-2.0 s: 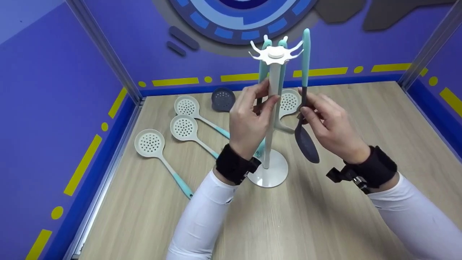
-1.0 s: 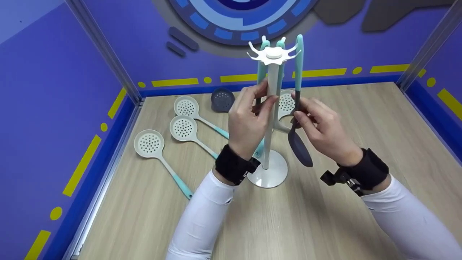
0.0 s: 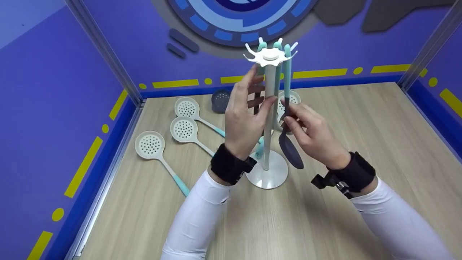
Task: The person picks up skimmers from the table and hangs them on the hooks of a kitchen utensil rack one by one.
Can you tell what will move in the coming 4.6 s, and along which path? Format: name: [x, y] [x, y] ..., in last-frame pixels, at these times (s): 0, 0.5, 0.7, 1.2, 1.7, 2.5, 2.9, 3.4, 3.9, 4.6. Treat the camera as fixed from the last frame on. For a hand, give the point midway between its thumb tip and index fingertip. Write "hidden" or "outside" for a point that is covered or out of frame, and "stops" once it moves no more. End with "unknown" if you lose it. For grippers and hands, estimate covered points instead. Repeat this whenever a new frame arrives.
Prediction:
left hand: [269, 86] [261, 76] [261, 77] [261, 77] [262, 77] [262, 72] [266, 60] [273, 68] [276, 68] [280, 65]
right hand: [286, 115] [282, 115] [281, 115] [281, 114] [281, 113] [292, 116] [295, 115] stops

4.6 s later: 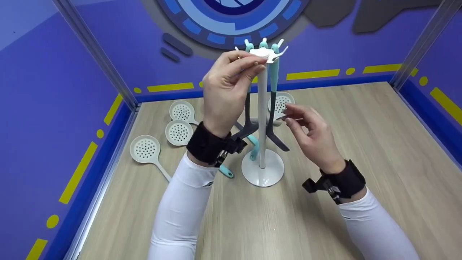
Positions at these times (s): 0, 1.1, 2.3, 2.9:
left hand: [268, 68] [266, 60] [259, 59] [260, 59]
right hand: [289, 117] [285, 118] [279, 124] [272, 130]

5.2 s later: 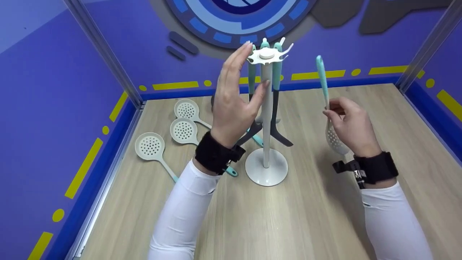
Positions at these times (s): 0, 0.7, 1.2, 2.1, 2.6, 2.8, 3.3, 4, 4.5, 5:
white skimmer with teal handle: hidden [327, 96] [310, 105] [298, 108] [295, 109] [295, 109] [293, 109] [294, 106] [295, 106] [291, 106]

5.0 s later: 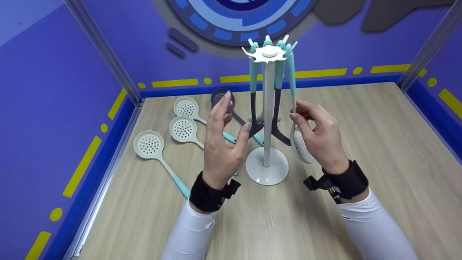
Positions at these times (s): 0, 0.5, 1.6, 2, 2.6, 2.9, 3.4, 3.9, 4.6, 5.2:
right hand: [295, 113] [293, 114] [294, 112] [295, 111] [298, 109] [299, 109] [297, 119] [293, 126] [294, 130] [299, 128]

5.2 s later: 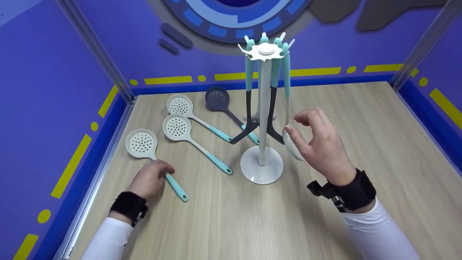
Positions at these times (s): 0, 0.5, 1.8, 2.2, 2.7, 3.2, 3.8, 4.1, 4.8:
white skimmer with teal handle: [157, 162] [158, 162] [199, 152] [225, 143] [243, 136] [257, 142] [262, 145] stops
left hand: [172, 176] [171, 173] [202, 144] [225, 136] [244, 128] [257, 136] stops
right hand: [295, 128] [294, 127] [293, 128] [285, 134] [271, 144] [263, 154] stops

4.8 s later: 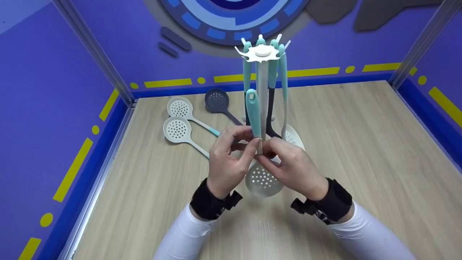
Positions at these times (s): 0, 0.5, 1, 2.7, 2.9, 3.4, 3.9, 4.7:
white skimmer with teal handle: [258, 144] [260, 143] [265, 137] [277, 120] stops
right hand: [262, 157] [262, 156] [266, 151] [275, 141] stops

